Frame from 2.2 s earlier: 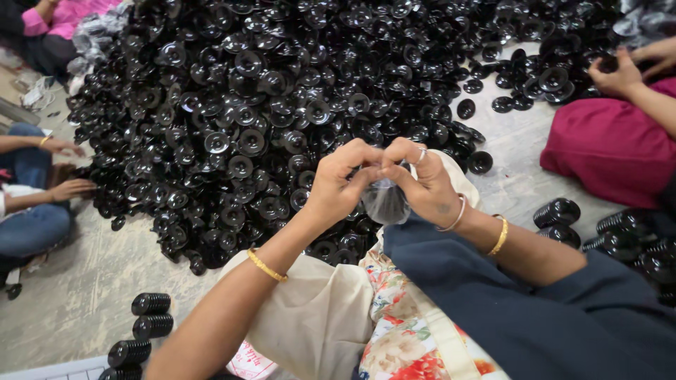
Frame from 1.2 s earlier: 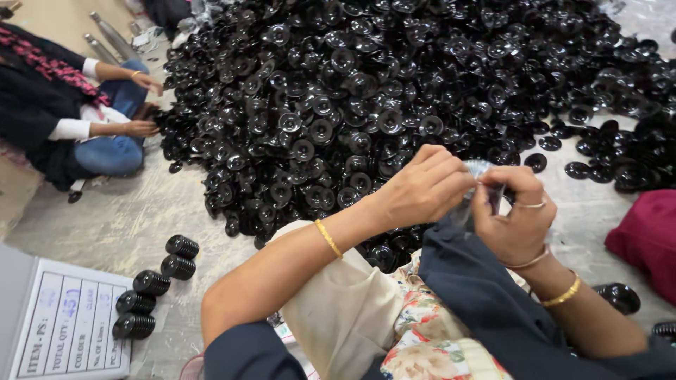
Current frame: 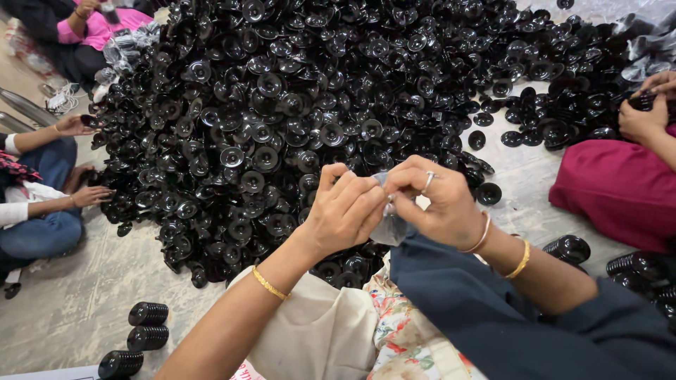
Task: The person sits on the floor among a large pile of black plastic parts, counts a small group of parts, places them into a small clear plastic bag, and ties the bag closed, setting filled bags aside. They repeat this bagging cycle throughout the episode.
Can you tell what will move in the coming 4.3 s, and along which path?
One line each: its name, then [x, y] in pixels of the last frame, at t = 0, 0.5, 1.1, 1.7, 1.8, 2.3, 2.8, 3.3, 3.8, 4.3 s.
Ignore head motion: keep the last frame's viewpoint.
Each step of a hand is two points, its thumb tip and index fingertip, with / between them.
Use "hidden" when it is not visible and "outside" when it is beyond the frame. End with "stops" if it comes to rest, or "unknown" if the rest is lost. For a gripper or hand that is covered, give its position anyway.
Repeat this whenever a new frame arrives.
clear bag filled with black discs: [389, 211] [380, 188] [249, 221] outside outside hidden hidden hidden hidden hidden
white and red milk bags packet: [246, 373] [246, 373] [246, 373] [246, 373] [246, 373] [246, 373] [246, 373] [246, 373] [246, 373] [250, 324]
left hand: [383, 200]/[381, 190] [367, 184]/[366, 178] [223, 204]/[225, 203] outside outside [55, 364]/[25, 376] [193, 242]/[189, 237] [232, 296]/[214, 294] [247, 291]/[240, 286] [231, 367]/[229, 369]
right hand: [396, 194]/[390, 188] [402, 164]/[401, 160] [397, 208]/[400, 207] [386, 212]/[391, 208] [387, 213]/[391, 209] [387, 221]/[391, 218] [391, 222]/[395, 220] [388, 222]/[391, 219] [389, 226]/[393, 223] [390, 227]/[395, 224]

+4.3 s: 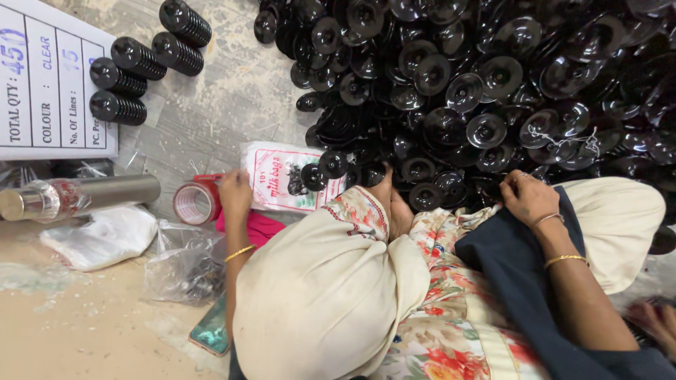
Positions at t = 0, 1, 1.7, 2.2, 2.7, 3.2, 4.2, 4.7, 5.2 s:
white and red milk bags packet: [293, 177] [307, 167] [308, 165] [278, 154] [278, 148] [296, 151] [263, 123] stops
bunch of empty clear plastic bags: hidden hidden hidden [239, 139] [259, 136] [238, 115] [327, 129] [328, 146] [347, 139]
left hand: [246, 172]/[243, 170] [270, 167]/[271, 166] [289, 165]/[285, 168] [233, 142]/[234, 145] [272, 149]/[273, 144] [200, 120]/[208, 130] [300, 116]/[304, 113] [348, 109]/[341, 116] [361, 85]/[351, 100]
right hand: [503, 185]/[509, 184] [421, 109]/[435, 112] [345, 129]/[353, 123] [345, 125]/[351, 120] [294, 149]/[283, 121] [308, 142]/[302, 122] [341, 117]/[343, 114] [341, 99]/[345, 110] [368, 63]/[363, 81]

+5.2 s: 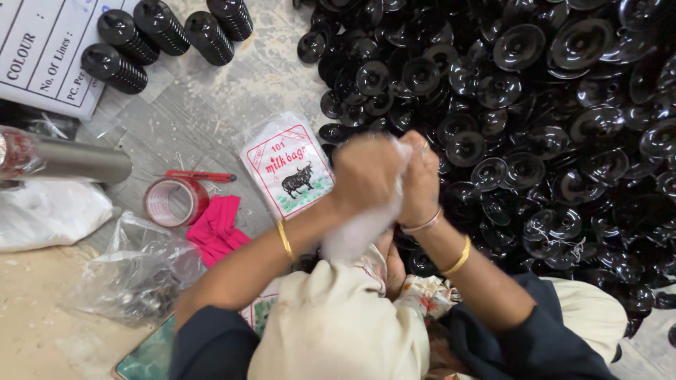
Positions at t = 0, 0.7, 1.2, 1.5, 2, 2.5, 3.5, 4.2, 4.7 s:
white and red milk bags packet: [286, 169] [286, 169] [286, 169] [300, 181] [264, 232] [238, 228] stops
bunch of empty clear plastic bags: [372, 206] [427, 166] [385, 216] [412, 200] [425, 206] [408, 196] [406, 211] [458, 204] [399, 214]
left hand: [410, 160]/[395, 171] [425, 176]/[417, 176] [396, 135]/[384, 148] [326, 127]/[318, 113] [254, 202]/[255, 191] [407, 190]/[406, 176] [373, 177]/[373, 171] [184, 157]/[163, 137] unknown
right hand: [414, 135]/[403, 150] [416, 137]/[407, 139] [427, 143]/[414, 152] [456, 139]/[442, 158] [473, 153]/[459, 171] [421, 160]/[425, 169] [434, 188]/[432, 186] [474, 155]/[477, 149] [417, 175]/[427, 165]

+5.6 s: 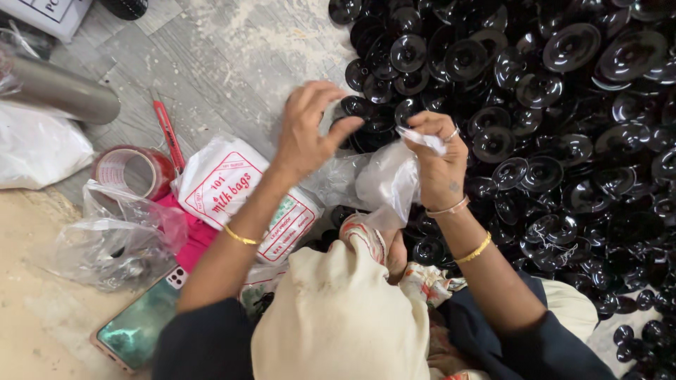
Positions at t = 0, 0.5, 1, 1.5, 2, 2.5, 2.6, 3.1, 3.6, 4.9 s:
bunch of empty clear plastic bags: [391, 179] [390, 184] [390, 180] [393, 186] [391, 182] [391, 187] [388, 189] [388, 195] [391, 187] [389, 183]
left hand: [356, 129]/[346, 100] [393, 148]/[384, 143] [386, 140]/[380, 143] [398, 154]/[394, 148] [382, 142]/[381, 139] [395, 150]/[389, 152] [390, 147]/[385, 153] [390, 156]/[390, 162] [382, 148]/[379, 159] [370, 140]/[372, 146]
right hand: [409, 141]/[416, 136] [411, 138]/[410, 136] [407, 141]/[422, 134] [406, 143]/[412, 140] [409, 143]/[418, 136] [409, 147]/[413, 146] [407, 149]/[412, 147] [414, 143]/[406, 155] [411, 143]/[419, 135] [416, 144]/[431, 137]

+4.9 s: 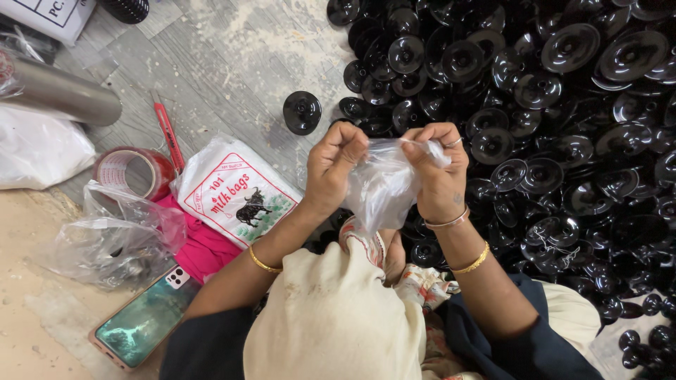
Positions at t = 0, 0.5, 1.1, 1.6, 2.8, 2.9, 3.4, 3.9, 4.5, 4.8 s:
bunch of empty clear plastic bags: [382, 185] [389, 190] [389, 195] [396, 209] [317, 204] [312, 207] [317, 210] stops
small clear plastic bag: [378, 154] [391, 154] [381, 158] [368, 195] [310, 164] [302, 163] [304, 178] [303, 177] [309, 182] [315, 184]
stack of black plastic discs: [302, 113] [302, 113] [302, 113] [302, 113] [302, 113] [302, 113] [302, 113] [302, 113] [302, 113] [325, 180]
stack of black plastic discs: hidden [329, 123] [329, 123] [329, 123] [329, 123] [329, 123] [328, 117] [265, 95] [258, 97] [258, 97]
left hand: [362, 142]/[365, 148] [377, 158]/[375, 155] [361, 148]/[353, 133] [364, 174]/[366, 145] [293, 127]/[292, 126] [293, 132]/[296, 133] [340, 140]/[316, 85] [290, 112]/[280, 77] [304, 161]/[295, 165] [299, 159]/[300, 167]
right hand: [409, 146]/[424, 139] [419, 142]/[422, 142] [418, 143]/[431, 129] [414, 148]/[414, 160] [321, 182]/[323, 179] [315, 179]/[318, 177] [327, 174]/[322, 176] [327, 179]/[323, 178] [327, 177]/[325, 179] [331, 166]/[331, 172]

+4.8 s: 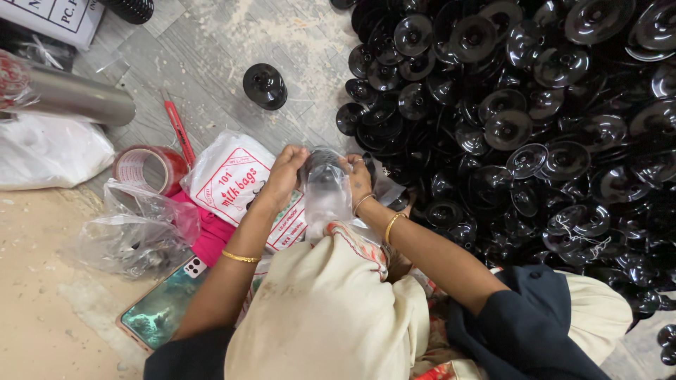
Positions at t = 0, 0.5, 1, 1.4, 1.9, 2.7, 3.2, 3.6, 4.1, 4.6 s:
bunch of empty clear plastic bags: [330, 205] [364, 212] [552, 199] outside outside outside outside outside outside outside
small clear plastic bag: [323, 174] [350, 183] [446, 247] outside outside outside outside outside outside outside
left hand: [306, 150]/[308, 157] [331, 168]/[332, 167] [452, 249]/[457, 233] outside outside outside outside outside outside outside
right hand: [339, 156]/[340, 161] [355, 143]/[352, 148] [478, 207]/[482, 195] outside outside outside outside outside outside outside

